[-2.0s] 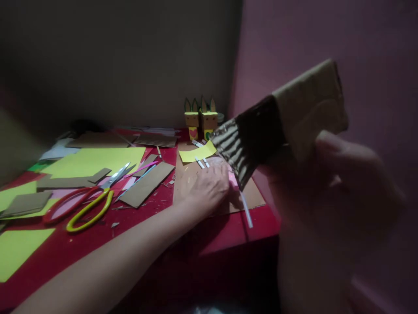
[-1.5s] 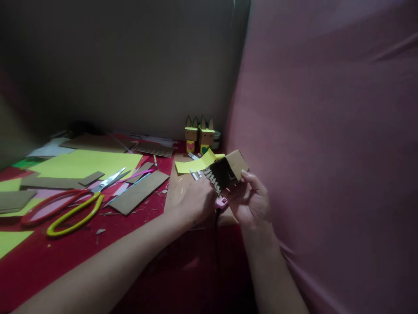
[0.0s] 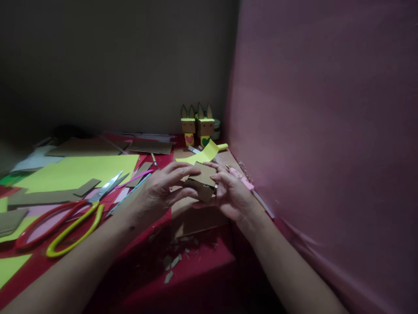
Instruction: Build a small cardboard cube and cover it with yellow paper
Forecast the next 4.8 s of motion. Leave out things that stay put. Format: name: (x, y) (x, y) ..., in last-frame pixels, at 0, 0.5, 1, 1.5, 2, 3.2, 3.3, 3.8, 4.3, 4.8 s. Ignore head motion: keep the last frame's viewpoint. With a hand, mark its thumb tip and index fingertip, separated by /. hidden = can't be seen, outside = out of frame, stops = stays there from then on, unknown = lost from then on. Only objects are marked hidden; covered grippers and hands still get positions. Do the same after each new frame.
small cardboard cube: (203, 181) (202, 184) (202, 185) (201, 189) (200, 192) (195, 190) (194, 190) (194, 192) (201, 186) (204, 188)
left hand: (195, 188)/(202, 173) (196, 193)/(202, 177) (197, 189)/(201, 177) (199, 192)/(202, 177) (197, 192)/(199, 180) (189, 184)/(192, 176) (190, 184)/(193, 176) (193, 190)/(195, 175) (193, 191)/(196, 178) (193, 193)/(200, 181)
right hand: (208, 177)/(205, 163) (202, 179)/(203, 167) (199, 181)/(199, 169) (198, 184)/(196, 173) (199, 183)/(198, 172) (195, 193)/(194, 169) (194, 196)/(194, 169) (198, 192)/(197, 173) (209, 188)/(209, 173) (208, 190)/(207, 174)

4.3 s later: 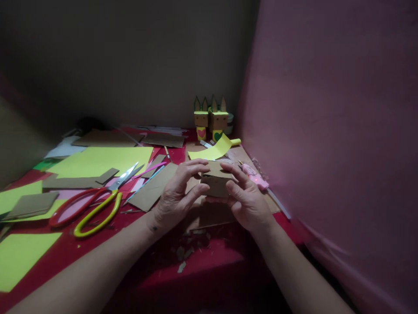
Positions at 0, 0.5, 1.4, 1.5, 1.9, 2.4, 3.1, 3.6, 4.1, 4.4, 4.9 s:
small cardboard cube: (216, 180) (219, 182) (216, 187) (216, 189) (215, 192) (216, 188) stops
left hand: (208, 184)/(211, 171) (208, 186)/(214, 175) (206, 180)/(216, 179) (209, 181)/(216, 181) (213, 185)/(214, 186) (209, 186)/(210, 191) (206, 182)/(208, 190) (207, 184)/(210, 192) (208, 185)/(207, 192) (206, 184)/(207, 191) (205, 179)/(208, 172)
right hand: (225, 182)/(224, 166) (224, 183)/(222, 168) (220, 182)/(218, 174) (220, 183)/(216, 175) (216, 190)/(214, 180) (218, 186)/(216, 176) (218, 181)/(215, 174) (217, 179)/(216, 176) (215, 181)/(215, 179) (212, 185)/(215, 180) (220, 179)/(221, 176)

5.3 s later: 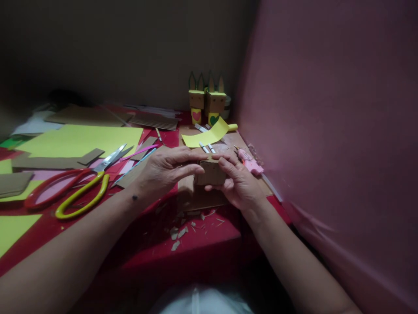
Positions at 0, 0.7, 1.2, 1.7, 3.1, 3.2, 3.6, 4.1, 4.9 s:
small cardboard cube: (211, 171) (213, 169) (203, 157) (200, 156) (202, 157) (205, 157) (203, 156) (202, 157) (203, 160)
left hand: (205, 169)/(212, 159) (200, 174)/(210, 154) (192, 163)/(202, 148) (190, 160)/(197, 147) (188, 147)/(198, 147) (193, 158)/(199, 145) (195, 164)/(198, 140) (192, 165)/(203, 145) (192, 169)/(204, 149)
right hand: (218, 159)/(217, 158) (217, 155)/(216, 155) (204, 144)/(206, 144) (208, 154)/(205, 137) (214, 142)/(205, 139) (216, 142)/(206, 138) (209, 156)/(206, 136) (211, 156)/(206, 141) (210, 159)/(205, 141)

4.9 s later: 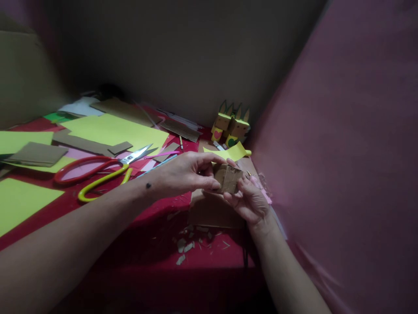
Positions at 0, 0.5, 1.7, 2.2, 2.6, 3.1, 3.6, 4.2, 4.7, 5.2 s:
small cardboard cube: (227, 179) (228, 179) (229, 166) (223, 169) (219, 164) (217, 181) (225, 171) (227, 169) (228, 171) (227, 181)
left hand: (218, 185)/(231, 170) (219, 185)/(230, 167) (214, 181)/(220, 155) (223, 176)/(221, 155) (219, 186)/(219, 159) (214, 194)/(231, 167) (219, 185)/(225, 145) (217, 180)/(227, 146) (221, 185)/(229, 150) (224, 187)/(229, 160)
right hand: (236, 180)/(230, 162) (235, 180)/(232, 159) (228, 181)/(251, 148) (220, 186)/(235, 160) (224, 189)/(242, 158) (233, 179)/(224, 162) (230, 178)/(235, 158) (233, 181)/(242, 155) (238, 175)/(240, 157) (234, 179)/(233, 161)

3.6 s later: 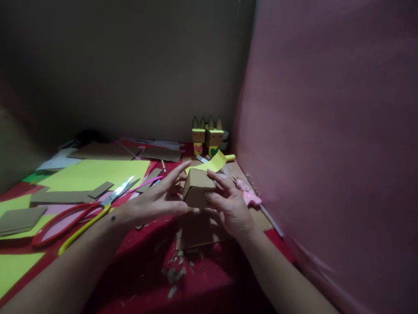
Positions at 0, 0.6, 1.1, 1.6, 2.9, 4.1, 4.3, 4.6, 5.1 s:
small cardboard cube: (199, 188) (200, 185) (201, 187) (203, 197) (207, 196) (206, 200) stops
left hand: (194, 205)/(197, 162) (192, 199)/(197, 163) (196, 204)/(200, 166) (200, 205)/(204, 175) (204, 200)/(210, 180) (203, 203)/(215, 186) (204, 205)/(216, 185) (198, 196)/(213, 185) (199, 195)/(209, 188)
right hand: (203, 195)/(208, 172) (205, 197)/(212, 168) (209, 190)/(212, 169) (205, 195)/(208, 175) (216, 184)/(209, 178) (215, 186)/(209, 176) (216, 184)/(208, 178) (220, 180)/(211, 182) (219, 181)/(209, 183)

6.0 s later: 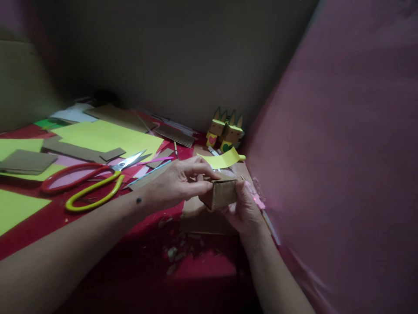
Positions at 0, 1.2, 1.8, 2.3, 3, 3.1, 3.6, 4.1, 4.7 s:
small cardboard cube: (219, 192) (223, 189) (223, 187) (223, 189) (227, 187) (227, 187) (228, 181) (223, 171) (219, 177)
left hand: (213, 183)/(221, 183) (215, 190)/(218, 180) (212, 188)/(216, 187) (215, 190)/(218, 192) (218, 191)/(225, 181) (218, 191)/(225, 183) (209, 185)/(219, 186) (208, 172)/(213, 169) (210, 170)/(213, 171)
right hand: (238, 179)/(222, 177) (238, 177)/(225, 175) (238, 189)/(224, 165) (238, 181)/(227, 167) (240, 177)/(231, 169) (239, 177)/(230, 168) (231, 190)/(240, 164) (237, 164)/(232, 157) (232, 164)/(222, 163)

